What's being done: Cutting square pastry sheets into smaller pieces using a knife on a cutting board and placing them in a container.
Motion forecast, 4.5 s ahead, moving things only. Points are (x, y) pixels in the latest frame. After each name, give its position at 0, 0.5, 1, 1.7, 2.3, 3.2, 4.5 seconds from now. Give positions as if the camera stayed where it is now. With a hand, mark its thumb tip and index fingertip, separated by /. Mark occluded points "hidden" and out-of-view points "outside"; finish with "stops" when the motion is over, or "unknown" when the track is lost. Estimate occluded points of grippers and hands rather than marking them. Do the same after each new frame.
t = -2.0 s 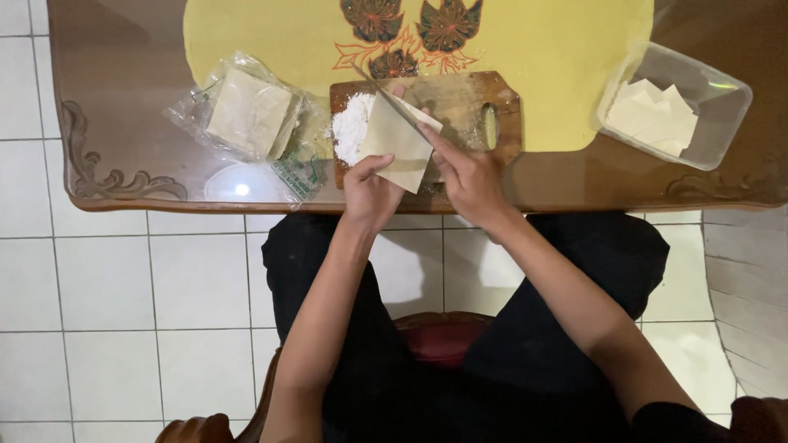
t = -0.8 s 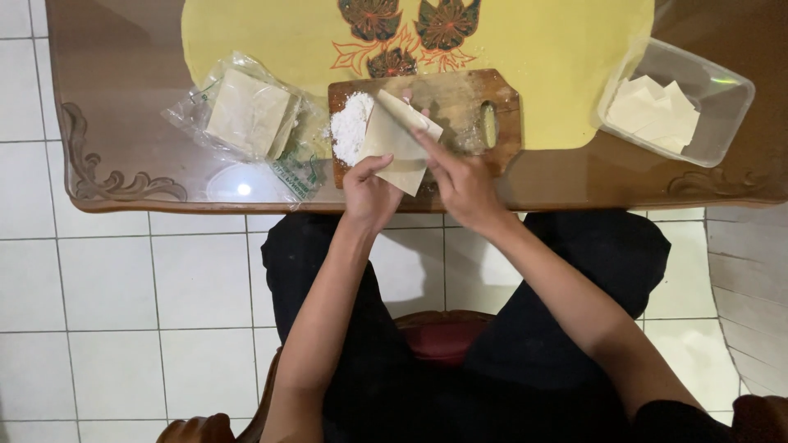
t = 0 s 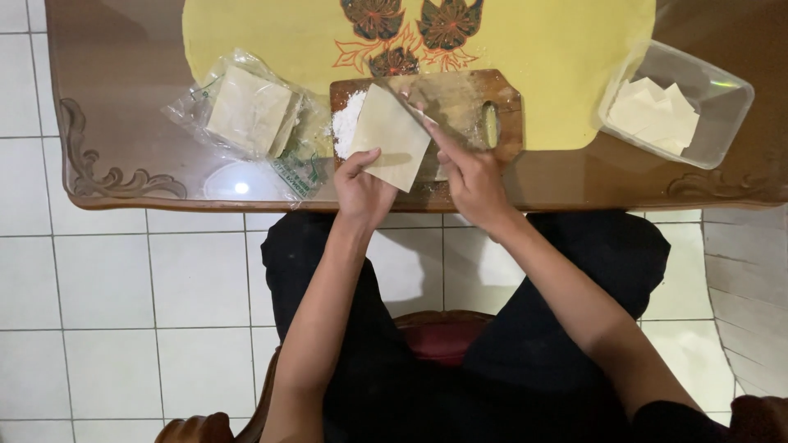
black-handled kitchen knife: (425, 122) (412, 141) (402, 147) (396, 152) (426, 119) (428, 113) (422, 130)
left hand: (380, 147)/(392, 118) (371, 143)/(383, 109) (382, 139)/(393, 100) (381, 151)/(393, 121) (379, 151)/(387, 118) (379, 159)/(382, 122) (376, 164)/(384, 122)
right hand: (445, 151)/(428, 124) (433, 171)/(414, 144) (428, 174)/(406, 150) (422, 176)/(399, 150) (453, 150)/(433, 121) (455, 147)/(437, 118) (452, 158)/(433, 133)

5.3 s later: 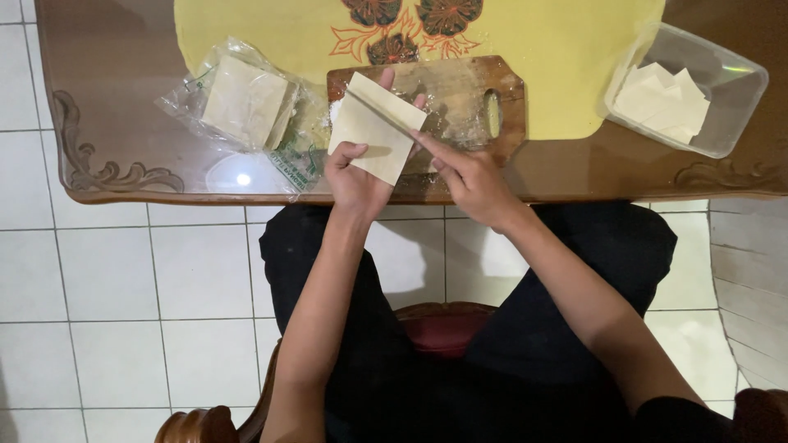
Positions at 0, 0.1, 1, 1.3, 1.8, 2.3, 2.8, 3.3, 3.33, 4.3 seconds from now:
square pastry sheet: (377, 127) (378, 126) (381, 128) (377, 127) (375, 125) (379, 122) (373, 121) (363, 114) stops
black-handled kitchen knife: (405, 132) (409, 125) (438, 102) (426, 110) (413, 114) (414, 130) (400, 148) (395, 131) (400, 124) (387, 138)
left hand: (368, 144)/(376, 74) (370, 146)/(376, 74) (373, 140)/(385, 86) (367, 152)/(379, 108) (368, 143)/(380, 75) (373, 137)/(382, 97) (371, 119)/(380, 75) (356, 116)/(362, 72) (356, 121)/(361, 78) (349, 122)/(356, 71)
right hand: (437, 157)/(414, 135) (441, 158)/(418, 132) (466, 136)/(450, 106) (450, 144)/(428, 112) (446, 151)/(430, 121) (444, 163)/(421, 133) (435, 168)/(413, 148) (435, 167)/(413, 134) (438, 163)/(416, 132) (424, 174)/(405, 147)

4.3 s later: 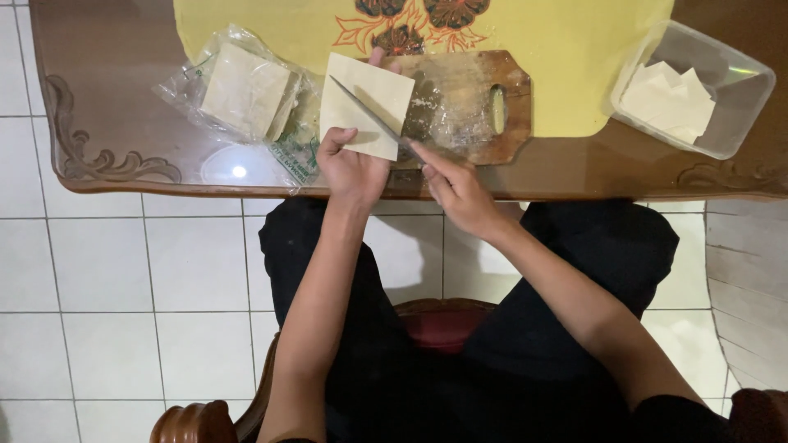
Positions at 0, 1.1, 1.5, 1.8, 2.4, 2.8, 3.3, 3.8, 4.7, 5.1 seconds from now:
square pastry sheet: (366, 106) (361, 107) (367, 107) (372, 108) (371, 109) (373, 111) (373, 111) (404, 113) (417, 119) (369, 98)
black-handled kitchen knife: (392, 133) (389, 138) (391, 139) (396, 137) (415, 110) (419, 104) (448, 92) (467, 77) (501, 60) (404, 123)
left hand: (354, 115)/(362, 63) (350, 130)/(352, 57) (358, 118)/(365, 65) (367, 113)/(372, 63) (363, 126)/(369, 83) (363, 129)/(372, 90) (365, 119)/(374, 65) (403, 132)/(408, 79) (419, 132)/(430, 105) (376, 102)/(382, 61)
right hand: (427, 170)/(409, 143) (422, 177)/(407, 152) (425, 172)/(409, 143) (424, 170)/(407, 142) (443, 151)/(425, 116) (454, 145)/(436, 116) (469, 130)/(459, 99) (436, 143)/(467, 87) (471, 107)/(501, 54) (438, 160)/(420, 133)

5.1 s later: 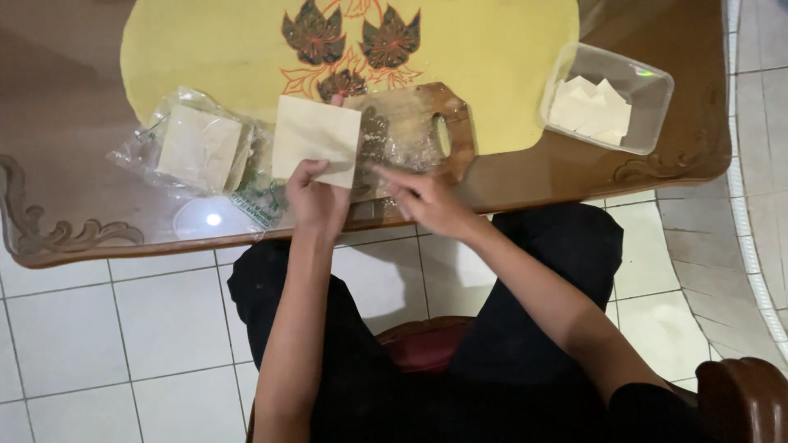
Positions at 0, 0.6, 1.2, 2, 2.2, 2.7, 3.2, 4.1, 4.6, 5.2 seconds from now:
square pastry sheet: (316, 140) (303, 143) (300, 145) (297, 146) (293, 145) (299, 144) (323, 146) (311, 144) (329, 144) (337, 150)
black-handled kitchen knife: (355, 159) (351, 156) (354, 159) (336, 172) (346, 153) (353, 146) (346, 169) (365, 140) (358, 144) (368, 132)
left hand: (322, 144)/(325, 105) (314, 166)/(302, 104) (304, 154)/(301, 106) (303, 165)/(296, 101) (300, 173)/(291, 108) (302, 152)/(306, 109) (325, 160)/(330, 119) (318, 154)/(320, 109) (336, 164)/(341, 124) (351, 174)/(355, 138)
right hand: (392, 189)/(371, 166) (384, 185)/(362, 166) (384, 191)/(359, 167) (375, 200)/(355, 179) (380, 184)/(358, 163) (389, 179)/(369, 157) (377, 196)/(356, 173) (397, 174)/(376, 148) (386, 176)/(365, 151) (395, 160)/(375, 133)

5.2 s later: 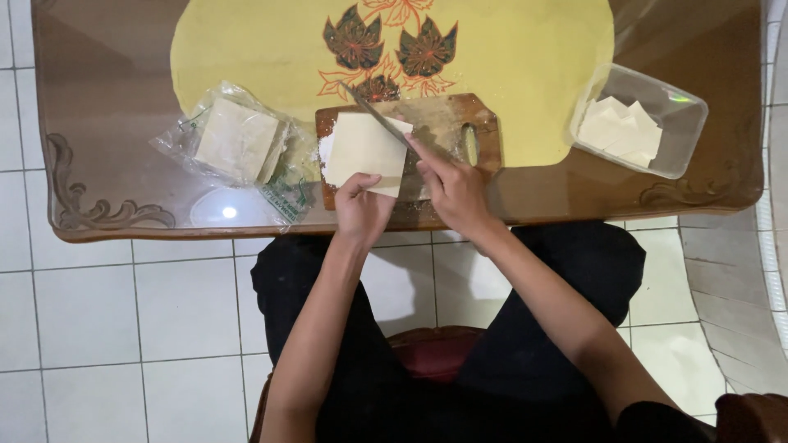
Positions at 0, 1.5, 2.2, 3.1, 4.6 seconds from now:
square pastry sheet: (368, 151) (399, 157) (409, 167) (363, 144) (370, 149)
black-handled kitchen knife: (401, 137) (450, 113) (449, 109) (392, 153) (401, 146)
left hand: (381, 176)/(387, 141) (413, 191)/(414, 157) (405, 176)/(416, 159) (374, 176)/(378, 149) (376, 171)/(382, 141)
right hand: (425, 165)/(408, 138) (421, 175)/(449, 127) (438, 171)/(442, 128) (417, 183)/(401, 154) (420, 179)/(405, 147)

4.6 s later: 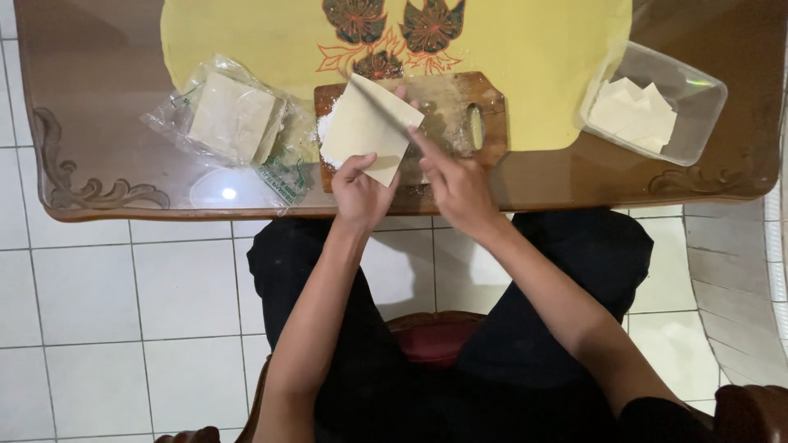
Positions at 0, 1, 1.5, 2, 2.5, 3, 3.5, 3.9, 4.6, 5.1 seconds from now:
square pastry sheet: (371, 129) (366, 132) (371, 131) (423, 127) (408, 141) (367, 130) (368, 129) (370, 130) (370, 132) (362, 129)
black-handled kitchen knife: (404, 126) (419, 112) (442, 103) (496, 85) (473, 89) (400, 137) (385, 153) (403, 134) (390, 148) (407, 124)
left hand: (377, 152)/(384, 120) (370, 147)/(381, 122) (375, 145)/(379, 119) (380, 154)/(406, 106) (400, 141)/(412, 133) (370, 154)/(378, 129) (369, 154)/(381, 128) (373, 155)/(379, 128) (371, 159)/(379, 135) (365, 148)/(373, 120)
right hand: (423, 161)/(408, 128) (440, 147)/(424, 116) (454, 142)/(445, 113) (453, 138)/(479, 90) (453, 136)/(463, 108) (421, 170)/(405, 140) (409, 183)/(384, 152) (422, 161)/(406, 132) (416, 178)/(395, 149) (431, 160)/(413, 130)

